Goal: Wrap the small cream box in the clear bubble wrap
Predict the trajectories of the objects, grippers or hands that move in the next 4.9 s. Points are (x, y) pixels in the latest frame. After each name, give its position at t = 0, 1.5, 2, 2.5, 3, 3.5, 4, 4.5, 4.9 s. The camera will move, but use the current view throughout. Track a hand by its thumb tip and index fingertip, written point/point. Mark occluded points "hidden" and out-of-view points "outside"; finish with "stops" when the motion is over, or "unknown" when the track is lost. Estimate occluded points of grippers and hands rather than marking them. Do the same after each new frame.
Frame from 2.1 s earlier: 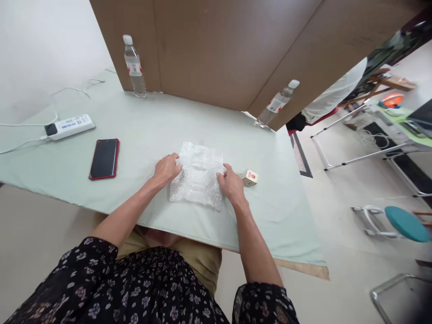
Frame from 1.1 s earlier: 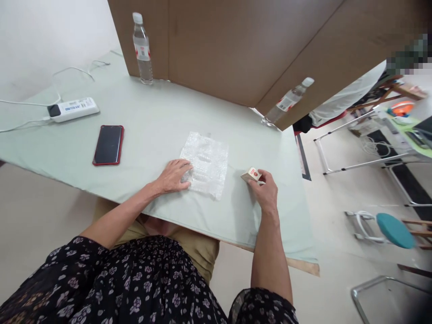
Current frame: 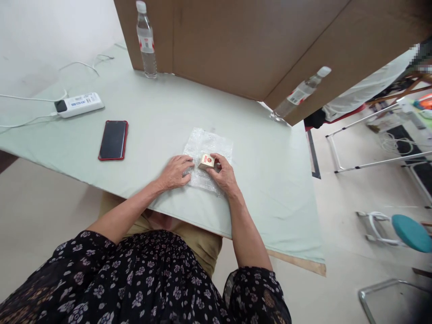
clear bubble wrap sheet: (209, 160) (211, 151) (210, 154) (210, 152) (207, 153) (208, 153) (209, 152) (212, 153) (217, 153)
left hand: (187, 174)/(195, 166) (208, 159)/(203, 161) (206, 161)/(200, 162) (203, 160)/(200, 158) (184, 158)/(178, 153) (192, 159)/(187, 160) (193, 161)/(190, 162) (197, 159)/(195, 158) (203, 162)/(206, 161)
right hand: (207, 168)/(208, 155) (214, 159)/(213, 161) (214, 158)/(213, 162) (203, 168)/(202, 165) (201, 166)/(200, 163) (201, 166)/(200, 163) (200, 166)/(200, 164) (201, 167)/(201, 164) (209, 168)/(206, 169)

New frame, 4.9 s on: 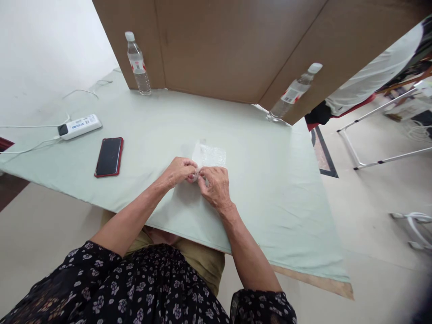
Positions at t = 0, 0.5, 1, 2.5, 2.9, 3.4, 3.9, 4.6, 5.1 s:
clear bubble wrap sheet: (208, 161) (209, 165) (211, 167) (197, 163) (199, 165) (199, 163) (199, 164) (200, 170) (199, 181)
left hand: (195, 172)/(198, 170) (198, 172)/(201, 172) (197, 173)/(202, 176) (194, 173)/(192, 171) (199, 176)/(195, 172) (199, 177)/(205, 166) (198, 176)/(204, 171) (197, 175)/(192, 161) (197, 179)/(196, 173)
right hand: (201, 177)/(199, 179) (217, 169)/(215, 171) (222, 178)/(231, 172) (201, 181)/(197, 161) (213, 173)/(212, 160) (205, 168)/(201, 158) (203, 159)/(206, 154) (201, 165)/(200, 166) (198, 190)/(197, 173)

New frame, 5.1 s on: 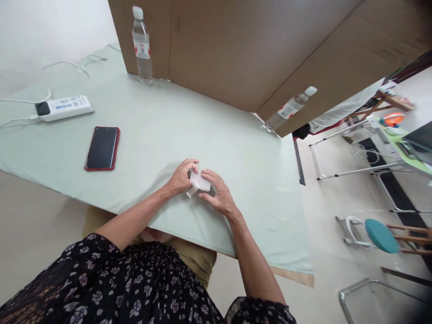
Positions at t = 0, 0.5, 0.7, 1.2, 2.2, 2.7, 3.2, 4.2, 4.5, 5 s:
clear bubble wrap sheet: (199, 183) (199, 173) (200, 174) (198, 174) (199, 178) (197, 177) (196, 178) (194, 170) stops
left hand: (197, 181)/(196, 174) (200, 178)/(201, 165) (201, 176)/(198, 166) (200, 173)/(199, 167) (202, 176)/(201, 176) (199, 175)/(200, 170) (195, 178)/(200, 174) (188, 164)/(192, 162) stops
right hand: (198, 192)/(199, 175) (206, 168)/(206, 176) (208, 172)/(204, 173) (204, 177)/(203, 168) (208, 170)/(204, 173) (199, 177)/(201, 167) (200, 171)/(198, 166) (191, 174)/(190, 168) (191, 173)/(190, 169) (190, 174)/(193, 165)

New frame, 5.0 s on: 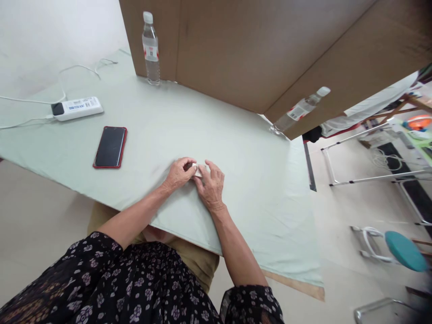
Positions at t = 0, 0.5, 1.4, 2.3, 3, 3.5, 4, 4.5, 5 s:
clear bubble wrap sheet: (198, 171) (196, 170) (197, 171) (197, 170) (197, 169) (201, 165) (199, 172) (195, 177) (207, 168)
left hand: (194, 167)/(196, 163) (191, 165)/(196, 162) (189, 167)/(193, 159) (190, 166)/(194, 160) (191, 166)/(195, 160) (200, 173)/(197, 153) (198, 168)/(201, 162) (192, 162)/(201, 159) (199, 166)/(195, 153)
right hand: (195, 174)/(198, 166) (195, 175)/(194, 172) (195, 178)/(198, 166) (199, 177)/(198, 171) (200, 168)/(198, 167) (210, 148)/(207, 149) (217, 137)/(213, 139) (194, 165)/(200, 165) (226, 160)/(219, 163)

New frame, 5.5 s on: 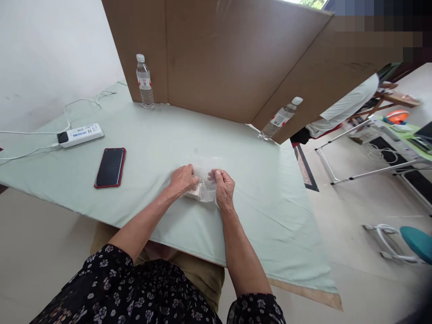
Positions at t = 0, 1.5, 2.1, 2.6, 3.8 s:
small cream box: (194, 191) (194, 191) (194, 191) (205, 183) (247, 190)
clear bubble wrap sheet: (204, 180) (198, 176) (193, 185) (195, 186) (197, 185)
left hand: (194, 179)/(193, 176) (174, 164)/(179, 156) (174, 211)/(183, 200) (185, 203)/(187, 190) (190, 204)/(189, 181)
right hand: (216, 170)/(211, 172) (221, 170)/(220, 166) (203, 212)/(200, 211) (205, 187)/(207, 175) (244, 184)/(258, 173)

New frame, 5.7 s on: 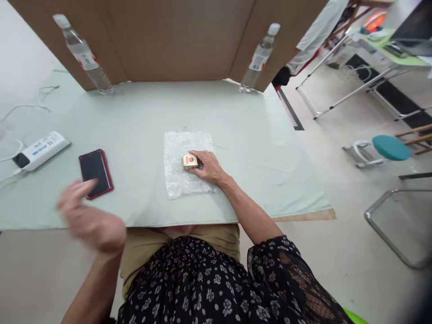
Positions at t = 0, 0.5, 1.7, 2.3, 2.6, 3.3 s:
clear bubble wrap sheet: (188, 164) (188, 164) (189, 153) stops
right hand: (190, 170)/(187, 152) (193, 168)/(189, 154) (200, 164)/(199, 165) (197, 157)/(197, 159) (206, 151)/(203, 152) (190, 169)/(185, 162)

